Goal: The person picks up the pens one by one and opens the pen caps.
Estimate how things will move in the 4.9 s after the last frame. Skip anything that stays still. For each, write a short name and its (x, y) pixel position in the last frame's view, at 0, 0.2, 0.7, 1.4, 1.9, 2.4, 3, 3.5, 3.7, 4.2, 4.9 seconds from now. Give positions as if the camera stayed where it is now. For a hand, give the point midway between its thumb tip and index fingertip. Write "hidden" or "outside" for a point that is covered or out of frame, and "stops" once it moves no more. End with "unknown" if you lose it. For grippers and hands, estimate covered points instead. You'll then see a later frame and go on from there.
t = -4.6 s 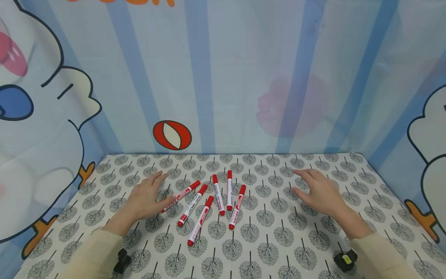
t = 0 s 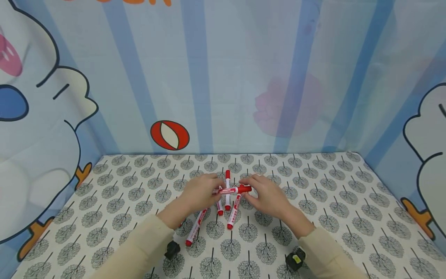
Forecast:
white marker with red label: (227, 191) (228, 191) (228, 190) (229, 190) (228, 189) (228, 189) (221, 188) (215, 186) (209, 185) (193, 184) (157, 186)
red marker cap: (245, 188) (245, 189) (247, 189) (250, 189) (251, 188) (255, 190) (262, 188) (263, 185) stops
left hand: (223, 189) (223, 189) (225, 188) (224, 189) (224, 187) (223, 187) (216, 186) (211, 184) (206, 184) (191, 183) (159, 186)
right hand: (239, 184) (239, 186) (241, 187) (243, 188) (243, 186) (248, 188) (254, 186) (256, 184) (257, 184) stops

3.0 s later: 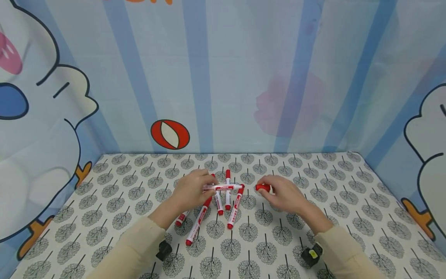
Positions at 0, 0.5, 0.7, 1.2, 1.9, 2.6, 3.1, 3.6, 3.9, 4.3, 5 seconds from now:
white marker with red label: (222, 188) (215, 186) (210, 185) (193, 183) (157, 186) (131, 188) (115, 192) (112, 198) stops
left hand: (216, 185) (212, 183) (207, 183) (191, 183) (159, 185) (135, 189) (121, 196) (118, 201) stops

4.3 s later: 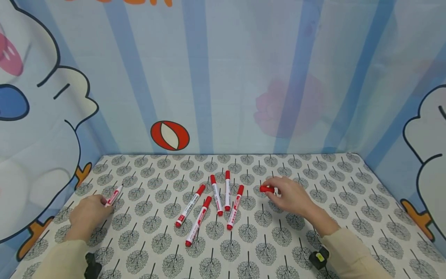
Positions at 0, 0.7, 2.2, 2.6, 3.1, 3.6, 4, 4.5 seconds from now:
red marker cap: (267, 189) (269, 189) (284, 184) (291, 182) (298, 182) (306, 184) stops
left hand: (117, 203) (118, 200) (158, 185) (168, 186) (178, 188) (184, 190) (189, 191) (192, 192)
right hand: (261, 186) (262, 186) (276, 182) (284, 182) (292, 181) (298, 182) stops

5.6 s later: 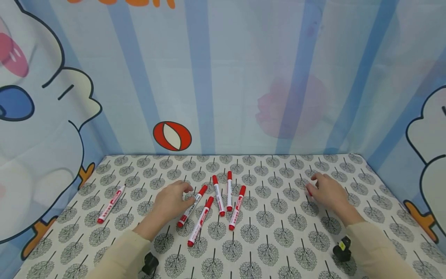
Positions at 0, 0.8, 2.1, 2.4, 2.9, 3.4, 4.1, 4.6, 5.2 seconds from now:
white marker with black lettering: (190, 209) (190, 209) (193, 203) (192, 201) (191, 194) (194, 190) (204, 188) (214, 188) (225, 191)
red marker cap: (203, 190) (203, 190) (203, 190) (203, 189) (203, 184) (208, 183) (219, 182) (230, 184) (240, 188)
left hand: (196, 191) (198, 195) (198, 200) (196, 198) (194, 193) (196, 190) (204, 187) (214, 187) (223, 189)
right hand: (303, 178) (289, 175) (266, 182) (265, 182) (263, 182) (261, 183) (259, 183) (255, 184) (246, 186)

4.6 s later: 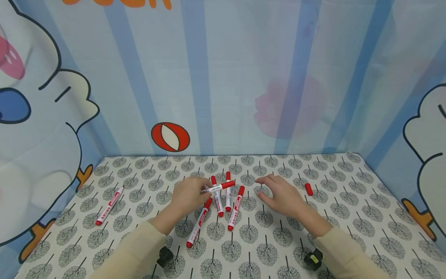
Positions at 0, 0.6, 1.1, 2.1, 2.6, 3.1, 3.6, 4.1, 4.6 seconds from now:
white marker with black lettering: (213, 189) (223, 192) (230, 194) (231, 195) (231, 195) (232, 194) (224, 191) (221, 192) (213, 191)
red marker cap: (229, 184) (239, 189) (247, 192) (251, 193) (253, 193) (255, 193) (263, 191) stops
left hand: (212, 188) (222, 189) (229, 191) (227, 193) (226, 193) (227, 192) (218, 189) (215, 191) (210, 189)
right hand: (254, 184) (245, 186) (240, 190) (243, 191) (244, 191) (245, 192) (254, 189) stops

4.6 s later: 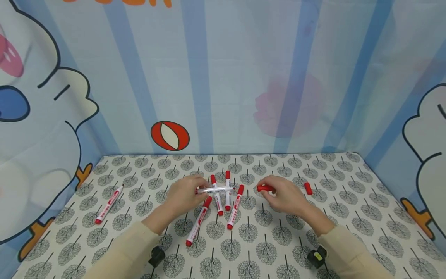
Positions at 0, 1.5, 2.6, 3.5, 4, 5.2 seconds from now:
white marker with black lettering: (213, 190) (175, 188) (152, 189) (133, 193) (126, 197) (122, 199)
left hand: (209, 188) (175, 188) (153, 191) (136, 197) (129, 203) (126, 207)

